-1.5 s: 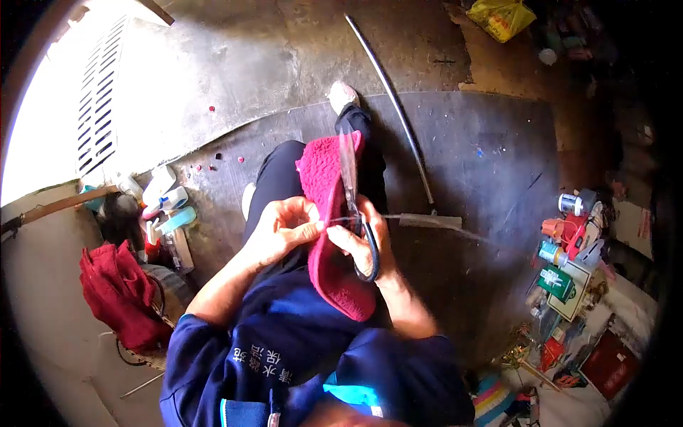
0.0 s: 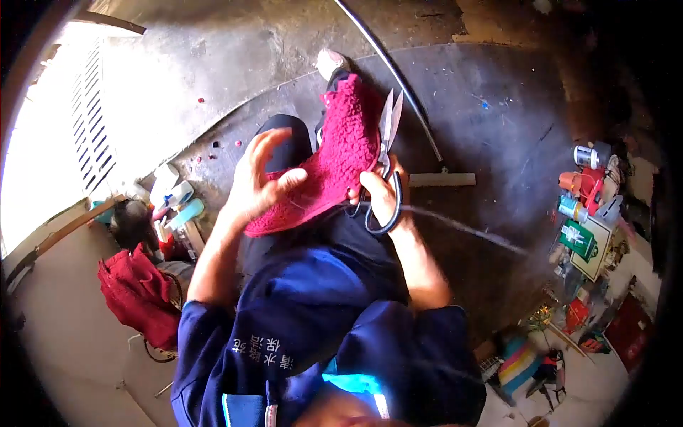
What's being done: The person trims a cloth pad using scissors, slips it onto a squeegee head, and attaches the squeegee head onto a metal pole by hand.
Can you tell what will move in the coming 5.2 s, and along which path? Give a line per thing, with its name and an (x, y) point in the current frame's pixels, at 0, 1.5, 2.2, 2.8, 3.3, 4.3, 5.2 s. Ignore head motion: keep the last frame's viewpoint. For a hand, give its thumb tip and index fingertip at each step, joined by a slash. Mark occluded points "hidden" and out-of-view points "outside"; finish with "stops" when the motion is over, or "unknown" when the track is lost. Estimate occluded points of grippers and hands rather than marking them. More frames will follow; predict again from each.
red fleece cloth pad: (333, 171) (307, 169) (304, 168) (306, 168) (305, 168) (315, 167) (300, 192)
black-handled scissors: (385, 162) (340, 226) (334, 222) (337, 221) (332, 220) (330, 223) (372, 196)
left hand: (305, 172)/(290, 135) (296, 198)/(300, 188) (297, 198)/(296, 188) (296, 200)/(298, 189) (295, 202)/(297, 190) (298, 205)/(301, 190) (299, 204)/(310, 173)
right hand: (366, 175)/(363, 159) (325, 247)/(333, 227) (322, 246)/(339, 227) (328, 250)/(331, 225) (322, 247)/(334, 227) (320, 252)/(331, 226) (340, 220)/(351, 197)

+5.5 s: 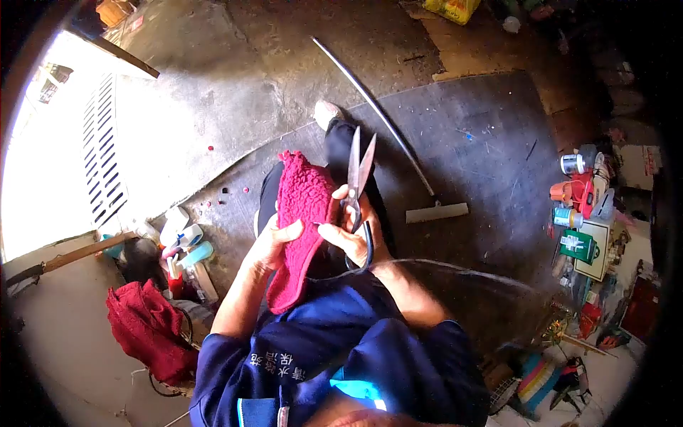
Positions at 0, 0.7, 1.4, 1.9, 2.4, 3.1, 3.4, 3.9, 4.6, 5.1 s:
red fleece cloth pad: (302, 219) (315, 221) (320, 249) (313, 247) (313, 252) (317, 247) (315, 248) (313, 250) (271, 233) (247, 227)
black-handled scissors: (355, 201) (354, 198) (338, 206) (334, 219) (326, 206) (330, 204) (327, 203) (328, 206) (399, 227) (399, 267)
left hand: (304, 227)/(314, 206) (319, 229)/(328, 206) (320, 234)/(313, 222) (305, 221)/(305, 215) (315, 218)/(312, 211) (306, 218)/(311, 204) (304, 220)/(310, 206) (304, 223)/(311, 208) (256, 216)/(259, 202) (263, 239)/(268, 223)
right hand: (322, 228)/(335, 198) (329, 216)/(337, 192) (321, 224)/(326, 203) (325, 223)/(328, 206) (324, 221)/(330, 197) (321, 215)/(332, 193) (320, 216)/(329, 196) (319, 227)/(328, 199) (386, 230)/(397, 225) (399, 248)/(393, 238)

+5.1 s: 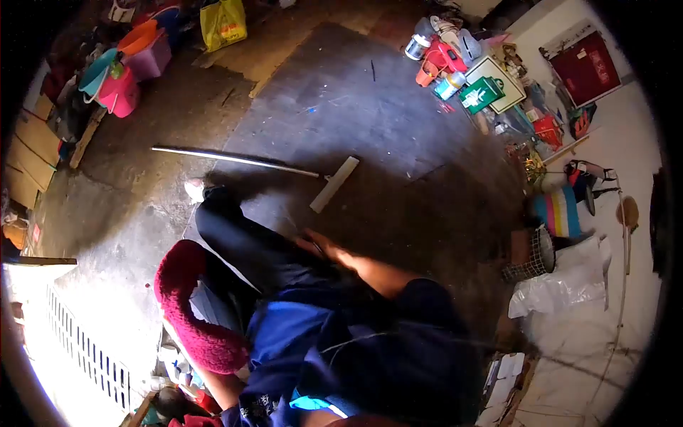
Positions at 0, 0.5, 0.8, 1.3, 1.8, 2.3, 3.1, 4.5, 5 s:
red fleece cloth pad: (179, 307) (186, 316) (186, 306) (190, 296) (188, 286) (183, 274) (197, 250) (162, 283) (130, 279)
black-handled scissors: (317, 247) (331, 245) hidden hidden hidden (313, 255) hidden hidden hidden
squeegee with metal pole: (334, 183) (334, 183) (334, 183) (334, 183) (334, 183) (334, 183) (310, 177) (230, 248) (234, 245)
left hand: (194, 307)/(192, 295) (171, 285)/(168, 269) (165, 286)/(159, 271) (167, 280)/(163, 266) (179, 280)/(177, 267) (188, 274)/(190, 265) (191, 261)/(203, 256) (140, 268)/(129, 260) (129, 282)/(108, 260)
right hand: (300, 233)/(294, 231) (305, 237)/(305, 233) (313, 229)/(310, 232) (309, 237)/(311, 233) (316, 239)/(321, 235) (319, 249)/(323, 238) (274, 168)/(277, 167) (225, 81)/(234, 112) (254, 76)/(255, 108)

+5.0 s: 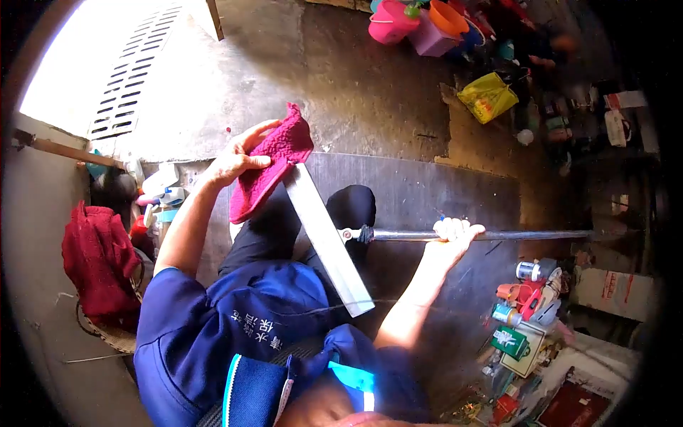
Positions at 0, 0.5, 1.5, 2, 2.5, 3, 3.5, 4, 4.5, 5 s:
red fleece cloth pad: (274, 160) (268, 148) (278, 145) (286, 66) (327, 85) (280, 83) (306, 101) (306, 157) (302, 162) (301, 166)
squeegee with metal pole: (333, 237) (332, 235) (327, 237) (291, 169) (324, 183) (309, 175) (338, 147) (344, 139) stops
left hand: (273, 162)/(279, 123) (270, 163)/(274, 149) (284, 159)/(285, 139) (303, 81)/(302, 57) (334, 116)/(344, 77) (290, 51)/(290, 48) (307, 107)/(314, 75) (322, 140)/(320, 124) (321, 142)/(311, 120) (314, 158)/(308, 152)
right hand: (485, 227)/(463, 237) (478, 230)/(456, 240) (476, 231)/(456, 241) (421, 212)/(407, 213) (340, 194)/(359, 161) (304, 174)/(318, 160) (336, 144)/(364, 138) (335, 152)/(336, 145) (328, 158)/(325, 157) (328, 161)/(329, 161)

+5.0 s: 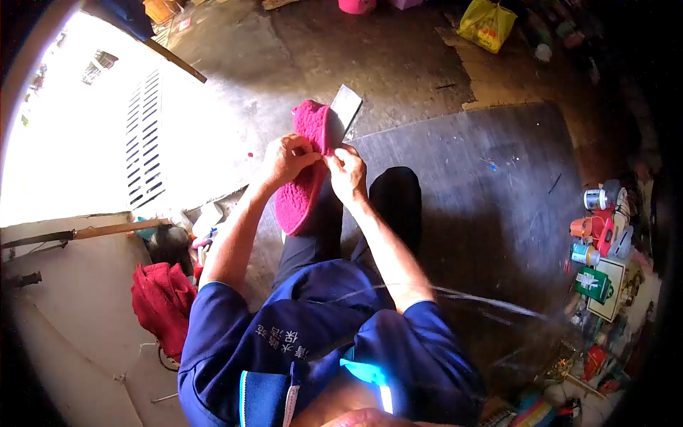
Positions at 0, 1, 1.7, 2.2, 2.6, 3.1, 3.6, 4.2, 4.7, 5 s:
red fleece cloth pad: (306, 171) (305, 190) (277, 162) (260, 166) (278, 147) (293, 134) (299, 134) (307, 122) (297, 133) (293, 115)
squeegee with metal pole: (335, 130) (334, 138) (316, 180) (276, 217) (280, 215) (282, 212) (283, 216) (290, 209) stops
left hand: (316, 158)/(308, 154) (311, 159)/(315, 146) (274, 133)/(274, 129) (273, 129)/(268, 126) (283, 139)/(283, 136) (290, 147)/(288, 146) (293, 149)/(294, 147) (294, 143)/(293, 132) (298, 123)/(294, 128) (278, 104)/(288, 102)
right hand: (329, 156)/(331, 155) (325, 155)/(324, 164) (319, 167)/(344, 144) (276, 209)/(292, 173) (280, 210)/(297, 172) (286, 210)/(303, 176) (286, 205)/(301, 177) (291, 196)/(307, 169) (286, 206)/(300, 178) (288, 205)/(303, 176)

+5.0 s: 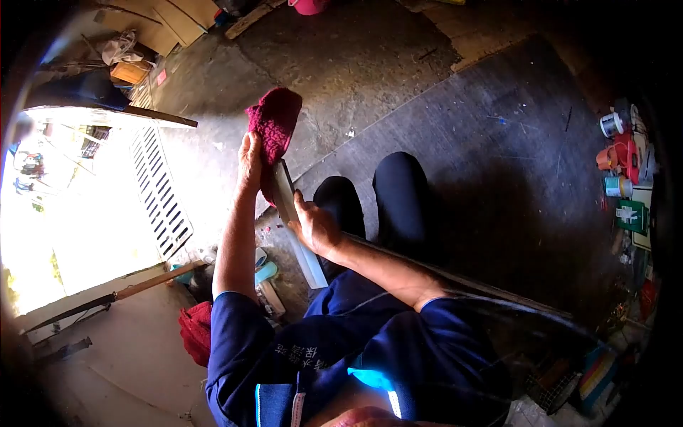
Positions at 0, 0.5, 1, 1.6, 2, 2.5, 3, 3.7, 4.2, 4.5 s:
red fleece cloth pad: (272, 137) (267, 154) (262, 142) (274, 136) (291, 120) (311, 113) (327, 132) (295, 147) (311, 147) (320, 126)
squeegee with metal pole: (293, 224) (295, 214) (295, 214) (293, 211) (299, 202) (318, 193) (328, 209) (328, 209) (332, 218) (333, 222)
left hand: (253, 132)/(263, 126) (248, 143)/(261, 139) (265, 145)/(261, 135) (272, 131)/(273, 128) (291, 135)/(288, 128) (312, 125)/(314, 122) (320, 140)/(319, 138) (305, 157)/(305, 154) (323, 173)/(323, 165) (321, 178)/(322, 169)
right hand: (294, 224)/(299, 193) (293, 210)/(304, 182) (293, 216)/(302, 184) (293, 211)/(304, 179) (298, 198)/(311, 171) (318, 190)/(330, 165) (326, 204)/(337, 179) (328, 208)/(332, 177) (331, 211)/(335, 182) (327, 198)/(338, 174)

